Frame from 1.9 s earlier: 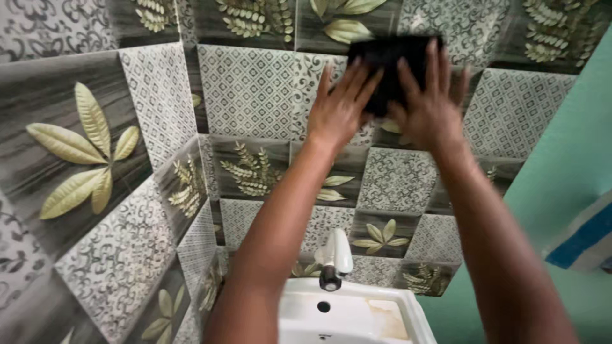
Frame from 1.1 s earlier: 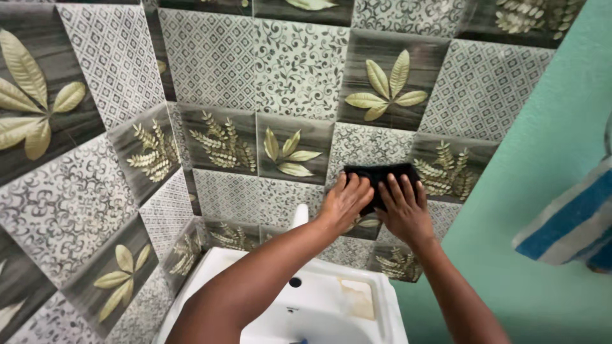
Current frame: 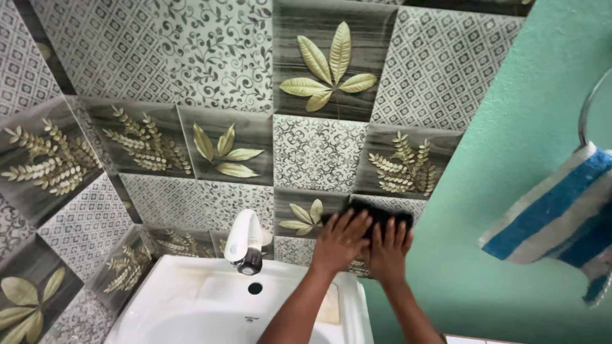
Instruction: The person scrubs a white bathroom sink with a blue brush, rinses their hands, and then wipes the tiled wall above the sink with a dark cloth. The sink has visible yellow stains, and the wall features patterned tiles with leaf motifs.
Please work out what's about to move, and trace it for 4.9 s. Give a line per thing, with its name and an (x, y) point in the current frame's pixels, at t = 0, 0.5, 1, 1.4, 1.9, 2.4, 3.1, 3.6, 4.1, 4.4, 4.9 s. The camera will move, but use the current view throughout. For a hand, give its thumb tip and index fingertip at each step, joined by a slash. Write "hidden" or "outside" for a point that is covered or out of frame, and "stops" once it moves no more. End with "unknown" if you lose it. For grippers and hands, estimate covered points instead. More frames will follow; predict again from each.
black cloth: (375, 220) (434, 131) (455, 73) (411, 202) (388, 270) (346, 259) (208, 135) (221, 228) (170, 230) (117, 110) (176, 203)
left hand: (366, 240)/(368, 217) (402, 151)/(431, 124) (436, 82)/(440, 58) (389, 216)/(413, 201) (372, 275)/(389, 270) (328, 257)/(327, 257) (182, 143)/(190, 122) (201, 235)/(208, 225) (160, 236)/(163, 230) (100, 138)/(85, 116) (157, 215)/(148, 202)
right hand: (364, 242)/(377, 224) (421, 159)/(444, 130) (454, 84)/(483, 51) (394, 221)/(416, 206) (378, 286)/(389, 274) (337, 269)/(340, 262) (198, 163)/(202, 127) (212, 246)/(225, 227) (172, 250)/(172, 237) (148, 156)/(121, 130) (181, 225)/(164, 207)

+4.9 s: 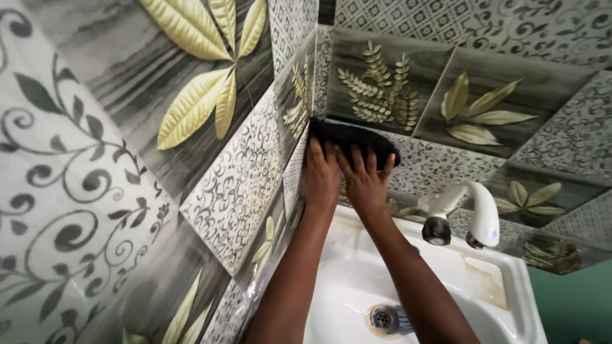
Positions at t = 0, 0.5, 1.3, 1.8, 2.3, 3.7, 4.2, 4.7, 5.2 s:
black cloth: (354, 145) (344, 184) (333, 247) (348, 215) outside hidden hidden hidden hidden
left hand: (331, 155)/(325, 139) (325, 201)/(321, 186) (321, 257)/(316, 248) (318, 223)/(318, 220) unknown
right hand: (352, 171)/(340, 147) (347, 206)/(332, 188) (359, 276)/(343, 256) (369, 194)/(355, 183) unknown

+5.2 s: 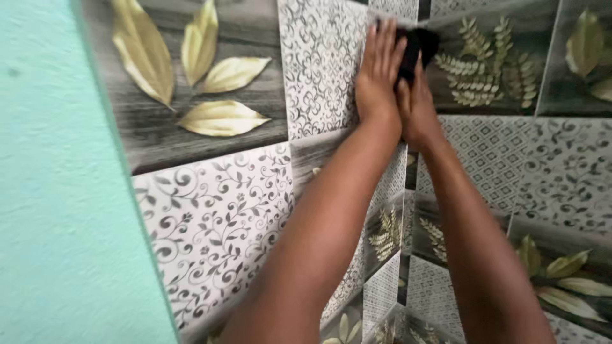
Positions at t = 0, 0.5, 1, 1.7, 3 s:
black cloth: (411, 54) (387, 117) (265, 130) (313, 170) (223, 283)
left hand: (381, 79)/(407, 27) (365, 144)/(375, 102) (270, 165)/(239, 110) (305, 200)/(292, 153) (222, 329)/(188, 288)
right hand: (400, 79)/(420, 49) (377, 131)/(399, 110) (272, 147)/(289, 105) (309, 183)/(328, 149) (221, 306)/(240, 260)

